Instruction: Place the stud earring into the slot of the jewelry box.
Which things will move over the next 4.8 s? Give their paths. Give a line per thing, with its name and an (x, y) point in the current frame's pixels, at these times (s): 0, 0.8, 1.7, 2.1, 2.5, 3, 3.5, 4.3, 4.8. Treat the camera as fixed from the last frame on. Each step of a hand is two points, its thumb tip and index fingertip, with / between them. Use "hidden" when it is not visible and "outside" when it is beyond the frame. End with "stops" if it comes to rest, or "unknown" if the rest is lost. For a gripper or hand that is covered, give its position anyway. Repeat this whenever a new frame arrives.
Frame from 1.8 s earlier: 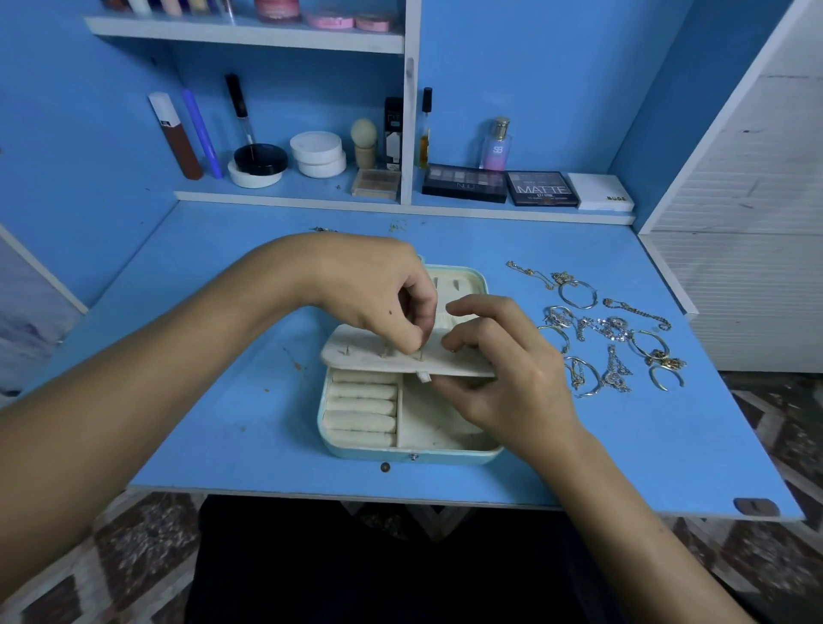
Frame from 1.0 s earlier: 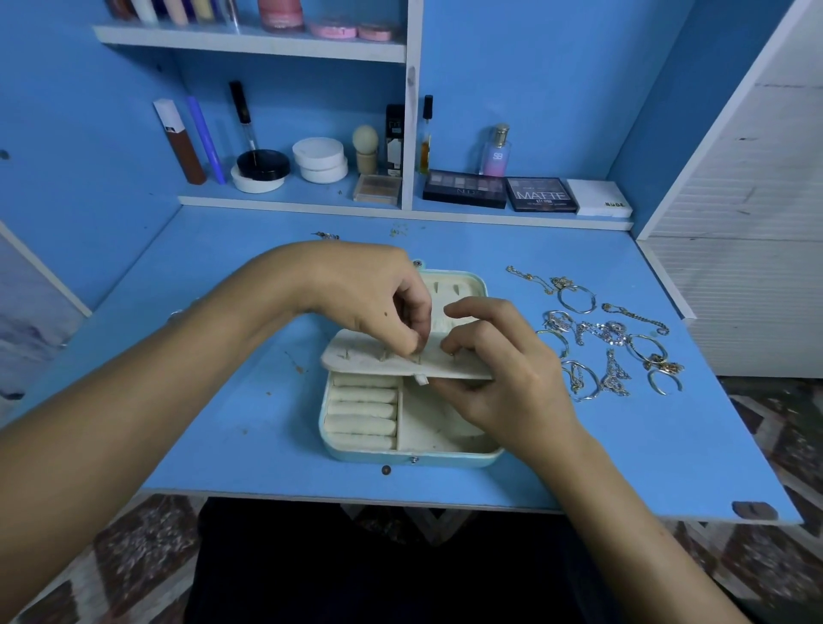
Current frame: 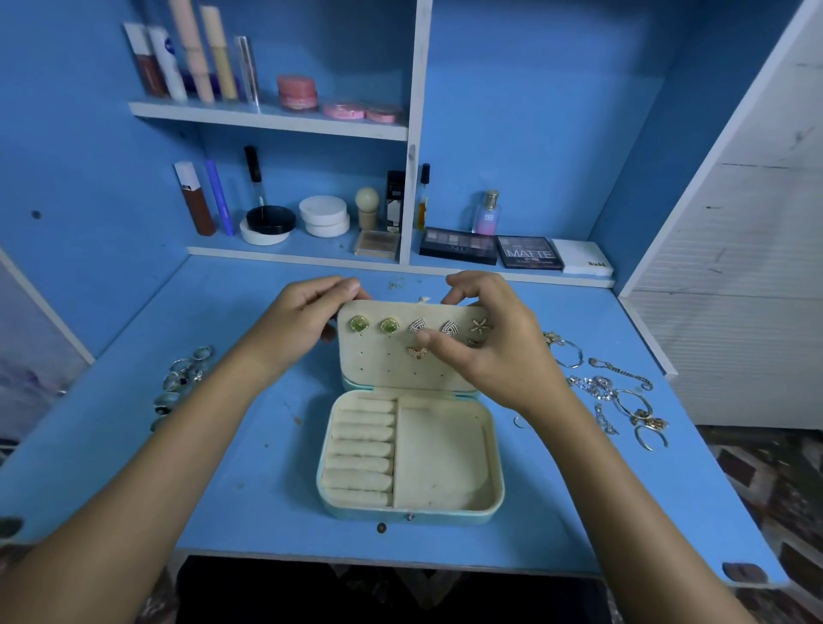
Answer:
small silver stud earring: hidden hidden hidden hidden hidden hidden hidden (355, 306) (381, 317)
left hand: (353, 282)/(370, 308) (349, 310)/(359, 312) (346, 313)/(355, 314) (334, 280)/(338, 280) (338, 285)/(337, 285) (342, 273)/(344, 278) (332, 268)/(341, 266) (361, 313)/(356, 295) (374, 328)/(378, 313)
right hand: (419, 333)/(448, 306) (486, 316)/(467, 304) (483, 329)/(465, 336) (484, 328)/(464, 325) (486, 328)/(470, 328) (485, 330)/(472, 335) (485, 325)/(463, 315) (489, 330)/(459, 318) (488, 331)/(461, 322)

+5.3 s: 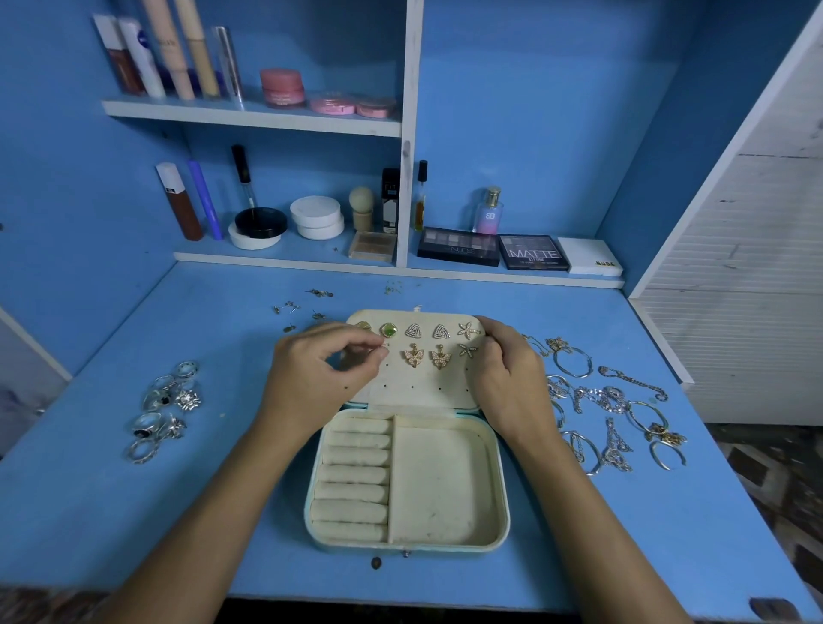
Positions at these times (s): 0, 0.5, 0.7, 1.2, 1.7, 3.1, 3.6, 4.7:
left hand: (377, 351)/(375, 340) (379, 355)/(381, 344) (381, 353)/(383, 342) (379, 336)/(379, 326) (384, 343)/(378, 298) (381, 350)/(382, 317) stops
right hand: (492, 344)/(459, 334) (491, 343)/(459, 331) (491, 343)/(458, 329) (492, 344)/(460, 333) (490, 346)/(457, 337) (435, 285)/(427, 289) (409, 281)/(404, 280) (419, 280)/(425, 285)

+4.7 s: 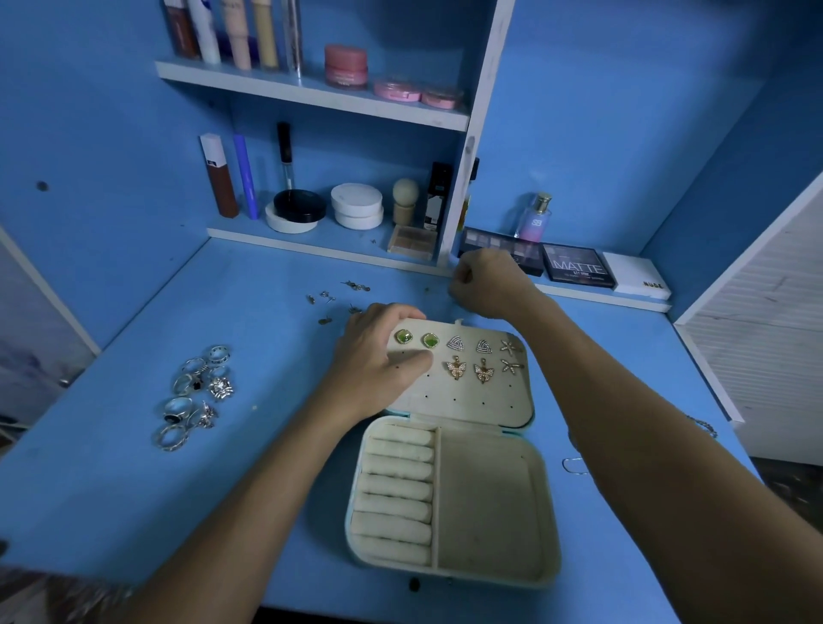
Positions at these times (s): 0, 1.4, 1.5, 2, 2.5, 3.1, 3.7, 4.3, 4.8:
white perforated earring panel: (457, 373) (468, 431) (467, 438) (463, 453) stops
tiny clear earring back: hidden hidden hidden (457, 354) (438, 381) (433, 430) (429, 438) stops
left hand: (428, 354)/(428, 319) (420, 434)/(401, 387) (414, 444)/(401, 396) (416, 462)/(404, 413) (411, 461)/(405, 415) (412, 460)/(400, 411) stops
right hand: (461, 284)/(466, 289) (492, 329)/(482, 327) (486, 337)/(476, 337) (469, 357)/(462, 360) (459, 377)/(440, 384) (443, 425)/(442, 406) (435, 431)/(435, 418) stops

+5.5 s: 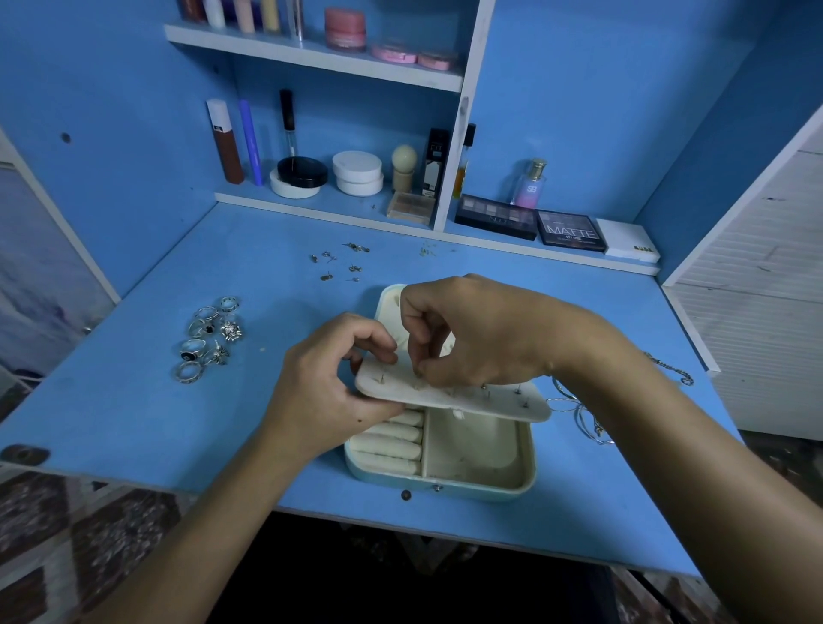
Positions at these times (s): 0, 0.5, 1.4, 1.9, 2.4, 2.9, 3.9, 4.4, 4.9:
white perforated earring panel: (450, 391) (450, 394) (455, 313) (448, 315) stops
left hand: (411, 392)/(391, 346) (413, 393)/(393, 343) (426, 309)/(412, 266) (419, 298)/(405, 253) (416, 294)/(402, 257) (349, 237)/(356, 228) (322, 248)/(325, 252) (346, 229)/(345, 227) (355, 261)/(359, 251)
right hand: (423, 367)/(423, 346) (424, 368)/(427, 348) (552, 245)/(528, 266) (532, 278)/(507, 280) (530, 313)/(511, 279) stops

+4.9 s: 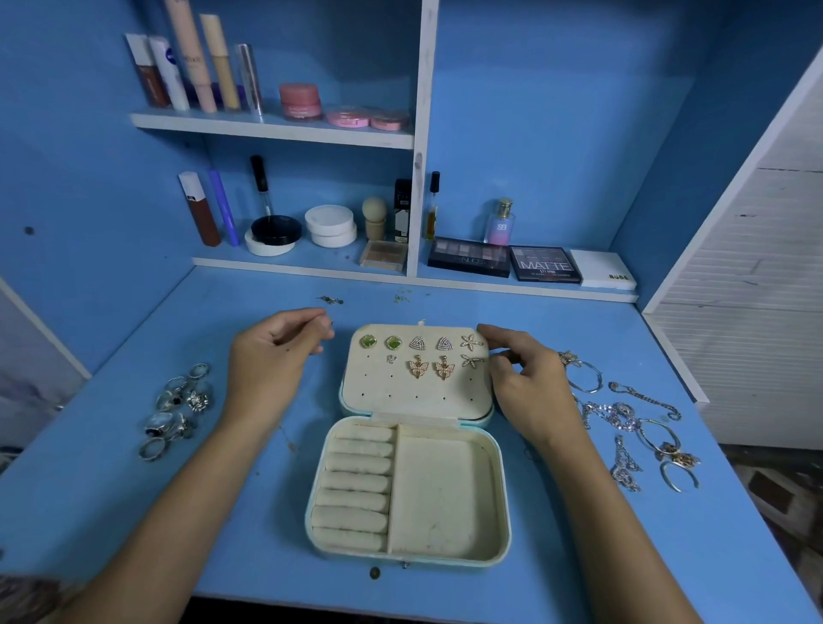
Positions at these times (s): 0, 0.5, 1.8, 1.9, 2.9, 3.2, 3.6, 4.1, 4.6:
small silver stud earring: (329, 316) (334, 324) (367, 355) (367, 355) (366, 358) hidden hidden hidden hidden
left hand: (319, 319)/(322, 310) (333, 336)/(328, 318) (362, 366)/(363, 352) (362, 367)/(362, 352) (354, 347)/(352, 321) (365, 347)/(365, 326) stops
right hand: (500, 357)/(476, 326) (500, 358)/(478, 327) (502, 359)/(478, 328) (502, 359)/(478, 327) (500, 358)/(478, 327) (499, 357)/(477, 326) (502, 359)/(476, 330) (501, 325)/(477, 316) (423, 291)/(425, 301)

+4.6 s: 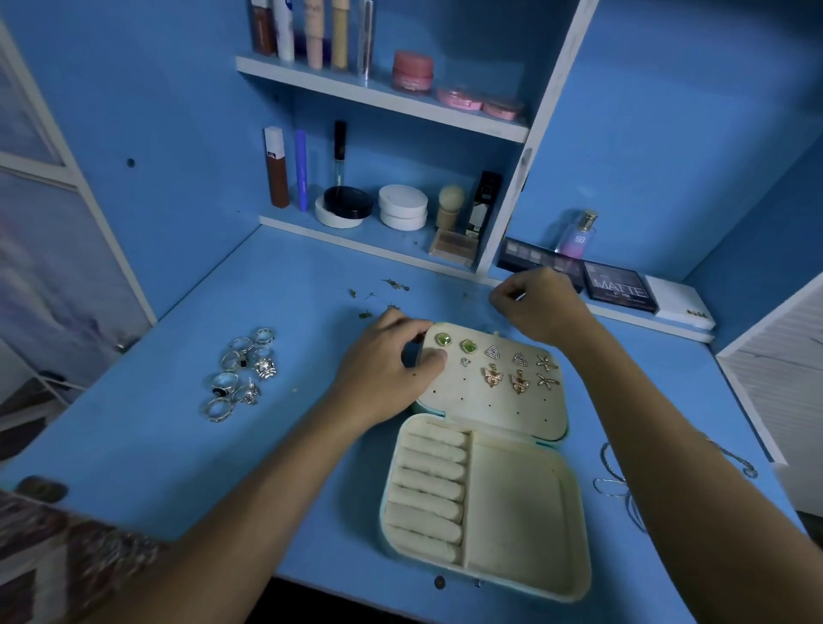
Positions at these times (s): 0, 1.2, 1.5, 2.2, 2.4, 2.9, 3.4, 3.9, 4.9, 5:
white perforated earring panel: (492, 380) (492, 379) (492, 377) (510, 379) (515, 394) (509, 446) (504, 454) stops
tiny clear earring back: hidden hidden hidden hidden hidden (499, 346) (472, 371) (440, 414) (432, 424) (433, 424)
left hand: (441, 348)/(439, 327) (442, 349)/(440, 325) (443, 348)/(443, 323) (447, 356)/(451, 323) (446, 375)/(445, 356) (416, 426)/(420, 412) (405, 437)/(411, 418) stops
right hand: (497, 294)/(496, 304) (524, 296)/(519, 297) (545, 310)/(540, 305) (555, 314)/(547, 312) (546, 324)/(536, 322) (515, 353)/(507, 356) (482, 378)/(475, 373) (450, 414)/(446, 394) (440, 422)/(435, 401) (438, 423)/(434, 401)

